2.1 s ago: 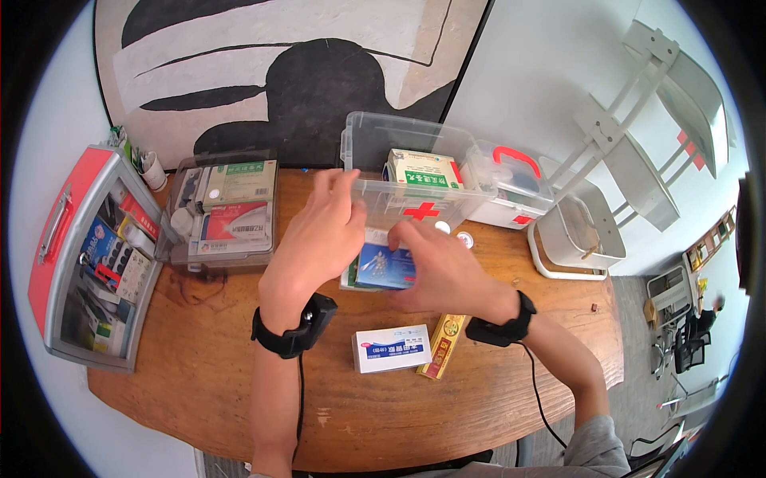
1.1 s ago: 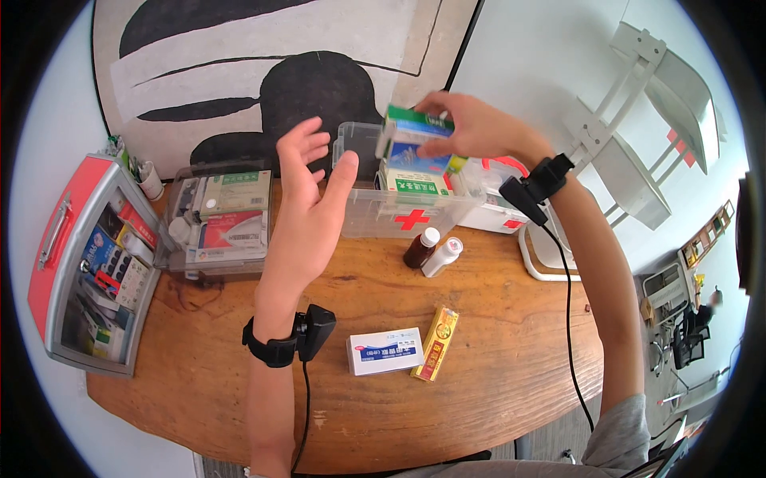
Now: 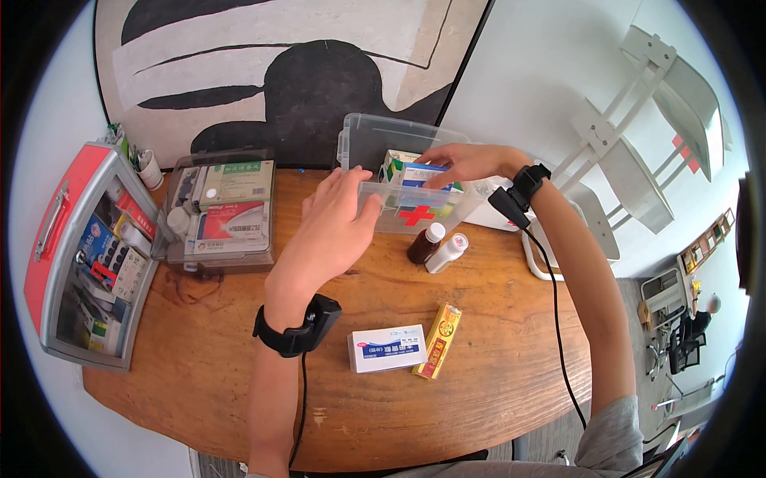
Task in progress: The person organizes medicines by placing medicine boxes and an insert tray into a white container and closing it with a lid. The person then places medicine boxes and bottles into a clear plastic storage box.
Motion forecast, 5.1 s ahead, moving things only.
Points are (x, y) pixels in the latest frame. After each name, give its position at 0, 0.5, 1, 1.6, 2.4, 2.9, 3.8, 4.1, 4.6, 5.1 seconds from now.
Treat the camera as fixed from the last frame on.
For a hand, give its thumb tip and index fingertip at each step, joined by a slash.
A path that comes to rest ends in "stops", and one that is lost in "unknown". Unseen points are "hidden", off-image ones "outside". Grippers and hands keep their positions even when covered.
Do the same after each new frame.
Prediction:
blue medicine box: (425, 178) (425, 175) (375, 167) (376, 160) (409, 155) (383, 173) stops
green and white medicine boxes: (419, 195) (424, 213) stops
brown bottle with white cap: (425, 244) (425, 244) (425, 244) (425, 244) (425, 244) (425, 244) (425, 244) (425, 244) (424, 213) hidden
white medicine bottle: (446, 253) (446, 253) (446, 253) (446, 253) (446, 253) (446, 253) (446, 253) (446, 253) (450, 230) (367, 165)
right hand: (423, 189)/(417, 169) (422, 174)/(422, 169) (370, 165)/(380, 159) (368, 159)/(386, 158) (406, 139)/(426, 152) (376, 160)/(399, 161) (420, 211)/(436, 211) (429, 261)/(430, 223) (431, 225)/(438, 192) (361, 141)/(367, 135)

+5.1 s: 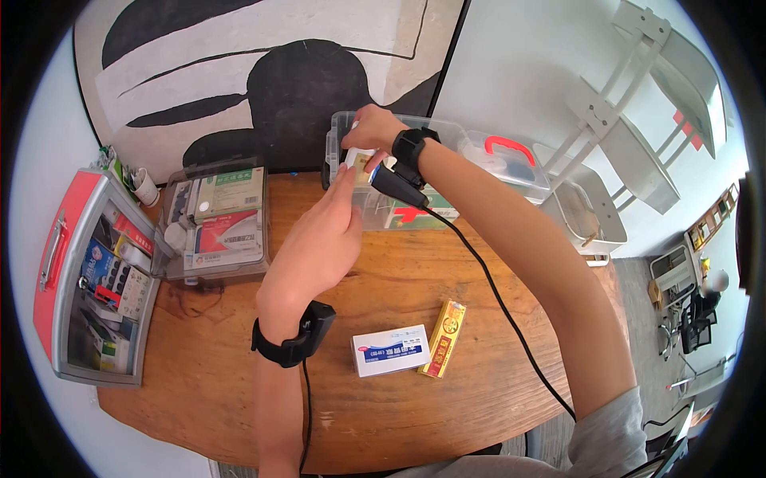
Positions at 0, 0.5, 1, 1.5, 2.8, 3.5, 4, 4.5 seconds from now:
white medicine box with blue stripe: (390, 350) (390, 350) (390, 350) (390, 350) (418, 134) (427, 147) stops
long yellow medicine box: (443, 338) (443, 338) (443, 338) (443, 338) (443, 338) (443, 338) (443, 338) (423, 334)
left hand: (355, 207)/(344, 173) (354, 208)/(346, 172) (356, 209)/(349, 171) (356, 206)/(348, 171) (337, 206)/(346, 168) (339, 205)/(346, 168) (345, 202)/(349, 167) (350, 200)/(349, 168)
right hand: (350, 139)/(357, 132) (340, 162)/(350, 155) (356, 176)/(351, 158) (357, 162)/(366, 141) (425, 143)/(423, 112) (434, 147)/(421, 136) (465, 239)/(443, 230) (446, 343)/(438, 323)

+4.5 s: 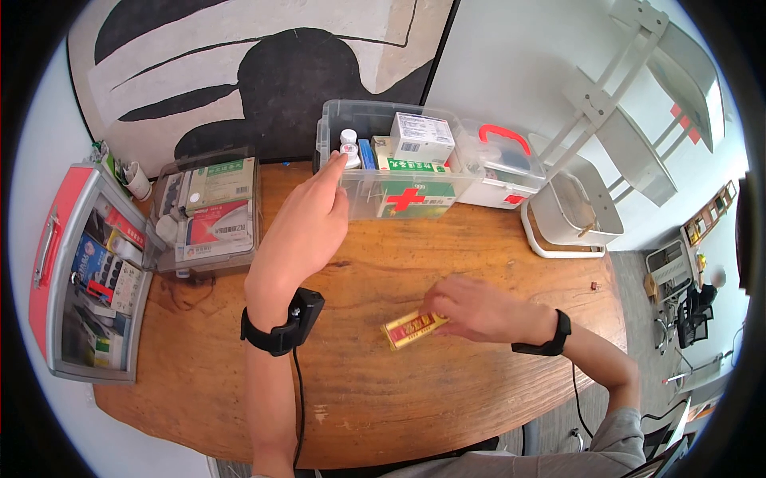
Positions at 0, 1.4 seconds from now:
left hand: (340, 187)/(340, 155) (363, 199)/(375, 160)
right hand: (440, 334)/(432, 313) (410, 198)/(424, 165)

